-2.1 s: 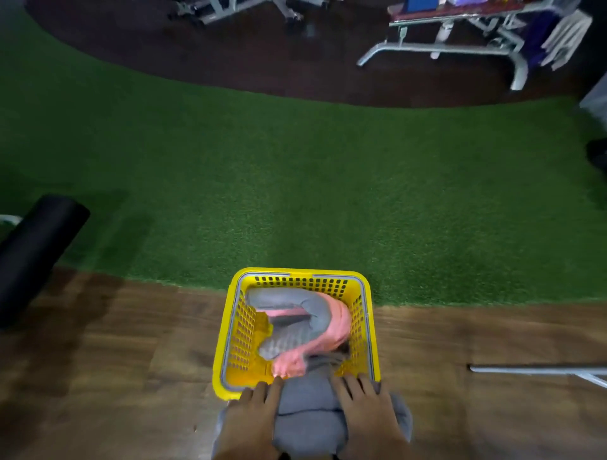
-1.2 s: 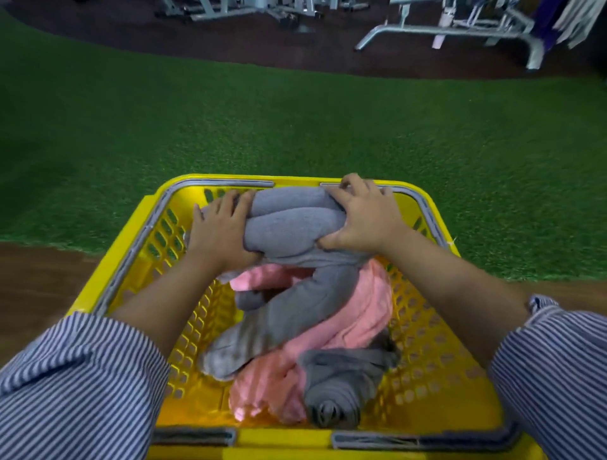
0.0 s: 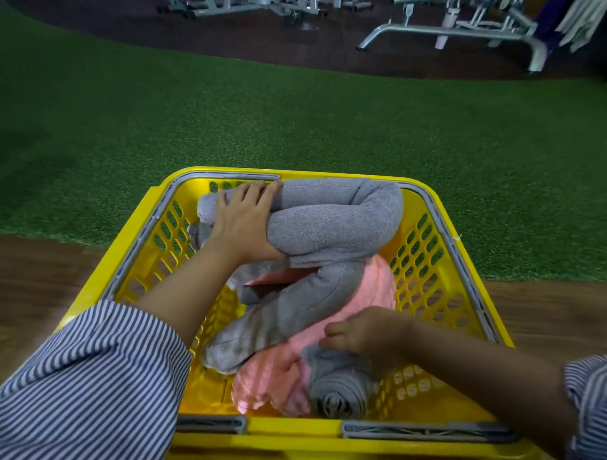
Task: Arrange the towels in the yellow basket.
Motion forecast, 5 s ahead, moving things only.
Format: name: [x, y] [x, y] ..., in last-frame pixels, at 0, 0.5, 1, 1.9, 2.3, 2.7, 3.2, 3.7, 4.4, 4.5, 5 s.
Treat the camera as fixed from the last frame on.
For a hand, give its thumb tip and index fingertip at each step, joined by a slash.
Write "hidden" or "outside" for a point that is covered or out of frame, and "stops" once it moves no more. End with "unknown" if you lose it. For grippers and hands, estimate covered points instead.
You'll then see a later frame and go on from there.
rolled gray towel: [303, 218] [301, 219] [301, 221] [300, 220] [295, 222] [302, 230] [308, 360] [302, 372] stops
rolled gray towel: [289, 308] [289, 308] [289, 308] [289, 308] [289, 308] [289, 308] [289, 308] [289, 308] [276, 263] [276, 262] [284, 250]
rolled dark gray towel: [340, 379] [323, 392] [323, 390] [301, 367] [313, 365] stops
rolled pink towel: [322, 324] [322, 324] [322, 324] [328, 302] [317, 312] stops
left hand: [288, 255]/[276, 180] [290, 253]/[274, 180] [289, 255]/[272, 185] [280, 262]/[271, 185] [275, 247]/[267, 188] [271, 251]/[270, 180] [265, 391]/[286, 323] [239, 394]/[282, 321] [256, 302]/[263, 256] [253, 301]/[261, 258] [252, 283]/[246, 259]
right hand: [369, 367]/[322, 339] [350, 400]/[344, 386] [353, 404]/[316, 366] [301, 353]/[283, 323] [340, 251]/[352, 145] [359, 265]/[367, 199] [366, 398]/[346, 355] [372, 401]/[346, 325] [311, 296]/[307, 211] [311, 297]/[300, 216] [316, 270]/[323, 212]

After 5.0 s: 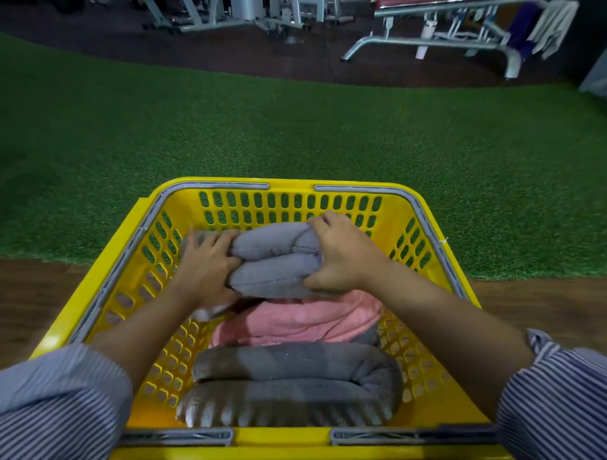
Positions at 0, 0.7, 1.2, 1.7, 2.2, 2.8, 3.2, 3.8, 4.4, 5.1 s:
rolled gray towel: [273, 260] [299, 370] [311, 375] stops
rolled dark gray towel: [370, 336] [370, 336] [370, 336] [370, 336] [370, 336] [370, 336] [370, 336] [370, 336] [370, 336] [338, 326]
rolled pink towel: [303, 318] [303, 318] [303, 318] [304, 267] [295, 271] [284, 270] [275, 276] [277, 271] stops
left hand: [242, 295]/[235, 270] [237, 402]/[266, 357] [292, 334]/[279, 308] [307, 315]/[301, 290] [298, 308]/[291, 285] [282, 313]/[272, 272] [287, 328]/[272, 314] [288, 323]/[274, 273] [276, 308]/[292, 276] [288, 312]/[303, 303]
right hand: [306, 278]/[310, 220] [373, 405]/[345, 309] [359, 352]/[365, 310] [355, 292]/[365, 262] [348, 308]/[361, 265] [343, 290]/[346, 302] [330, 306]/[320, 281] [319, 304]/[318, 282] [327, 293]/[328, 276] [345, 340]/[336, 323]

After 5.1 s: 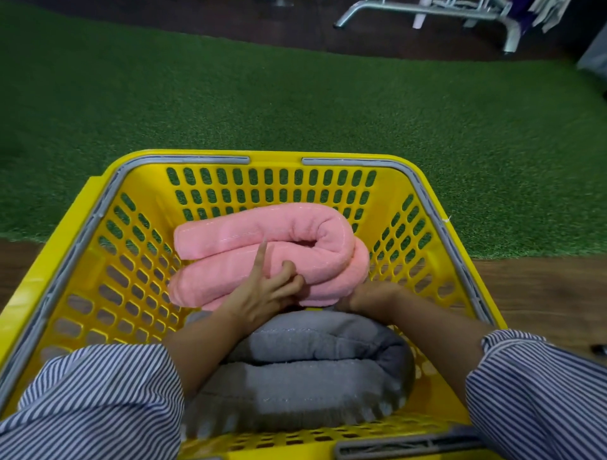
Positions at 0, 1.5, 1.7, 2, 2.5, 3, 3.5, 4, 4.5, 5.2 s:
rolled dark gray towel: [332, 308] [335, 297] [335, 298] [331, 302] [337, 303] [358, 293] [366, 298] [361, 301] [352, 293] [377, 248]
rolled pink towel: [267, 249] [256, 246] [257, 248] [256, 244] [264, 241] [260, 244] [263, 246] [275, 270] stops
rolled salmon-pink towel: [337, 283] [334, 252] [339, 254] [344, 254] [350, 262] [350, 249] [357, 252] [367, 263] stops
left hand: [279, 294]/[295, 285] [276, 305]/[279, 279] [280, 310]/[287, 284] [326, 275]/[336, 226] [345, 275]/[364, 236] [338, 261]/[347, 235] [350, 265]/[353, 241] [370, 310]/[380, 268] [333, 349]/[310, 323] [323, 286]/[285, 222]
right hand: [339, 321]/[329, 304] [369, 270]/[358, 270] [357, 276]/[361, 274] [352, 270]/[363, 262] [364, 264]/[363, 262] [385, 235]/[399, 242] [387, 248]/[406, 247] [359, 280]/[366, 262] [373, 298]/[366, 274] [415, 216]/[413, 192]

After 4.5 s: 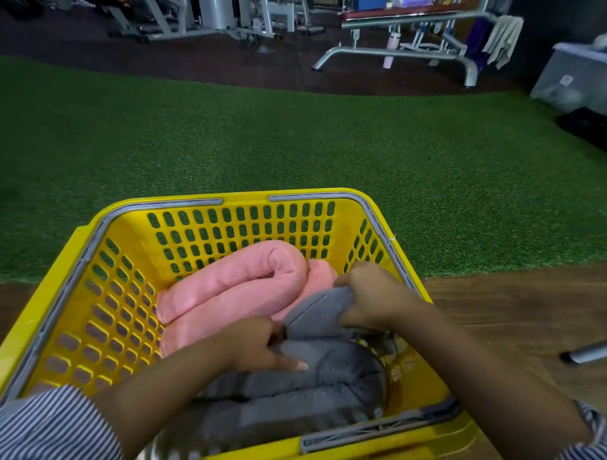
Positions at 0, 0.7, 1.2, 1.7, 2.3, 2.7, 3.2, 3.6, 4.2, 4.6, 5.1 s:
rolled dark gray towel: [324, 315] [335, 271] [274, 315] [276, 352] [293, 355] [293, 368] [289, 364] [285, 371] [281, 375] stops
rolled pink towel: [235, 290] [235, 290] [235, 290] [235, 290] [235, 290] [235, 290] [235, 290] [235, 290] [235, 290] [235, 290] [254, 283]
left hand: [309, 368]/[289, 345] [291, 309]/[260, 253] [275, 350]/[282, 280] [248, 417]/[269, 358] [226, 343]/[230, 301] [259, 380]/[252, 346] [237, 415]/[243, 376] [249, 410]/[237, 363] [254, 377]/[249, 342] [258, 313]/[241, 305] [266, 311]/[261, 281]
right hand: [342, 318]/[337, 296] [356, 245]/[358, 225] [342, 337]/[318, 290] [305, 342]/[318, 312] [351, 325]/[335, 311] [323, 350]/[324, 317] [344, 333]/[328, 314] [326, 350]/[307, 324] [307, 346]/[300, 322] [313, 291]/[325, 286] [288, 280]/[303, 260]

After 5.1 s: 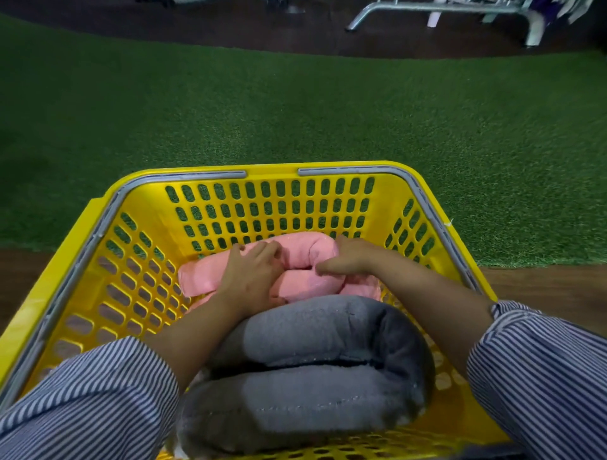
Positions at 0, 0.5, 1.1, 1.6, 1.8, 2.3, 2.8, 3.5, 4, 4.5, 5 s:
rolled pink towel: [280, 267] [274, 271] [269, 264] [276, 361] [294, 362] [280, 346] [280, 346] [280, 346] [274, 381] [274, 361] [284, 234]
rolled salmon-pink towel: [360, 286] [360, 286] [360, 286] [360, 286] [360, 286] [286, 276] [277, 278] [239, 299] stops
left hand: [292, 297]/[287, 264] [272, 308]/[272, 270] [262, 309]/[265, 268] [295, 267]/[270, 289] [286, 267]/[271, 263] [293, 301]/[285, 288] [272, 306]/[275, 293] [269, 280]/[256, 282] [245, 412]/[256, 309] [233, 422]/[250, 292] [239, 268]/[256, 191]
right hand: [317, 265]/[334, 243] [330, 244]/[338, 242] [380, 230]/[370, 231] [358, 319]/[323, 304] [358, 334]/[321, 319] [331, 292]/[326, 290] [328, 283]/[331, 278] [290, 258]/[305, 271] [344, 366]/[307, 281] [351, 342]/[327, 277] [339, 251]/[334, 188]

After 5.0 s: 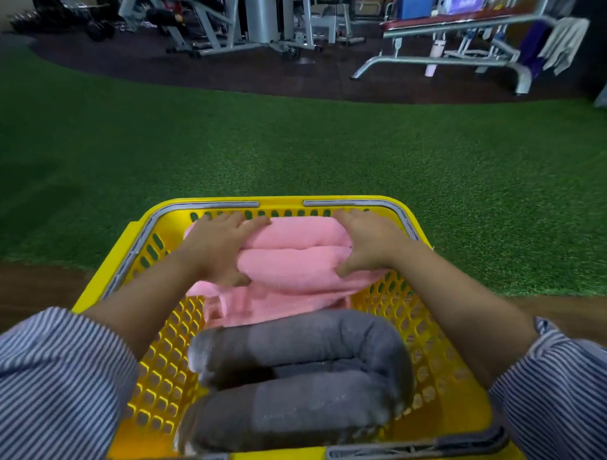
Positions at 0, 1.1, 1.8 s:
rolled pink towel: [289, 254] [285, 288] [285, 288]
left hand: [249, 283]/[267, 218] [268, 346]/[265, 315] [277, 335]/[266, 310]
right hand: [336, 271]/[333, 217] [319, 327]/[316, 304] [336, 337]/[329, 309]

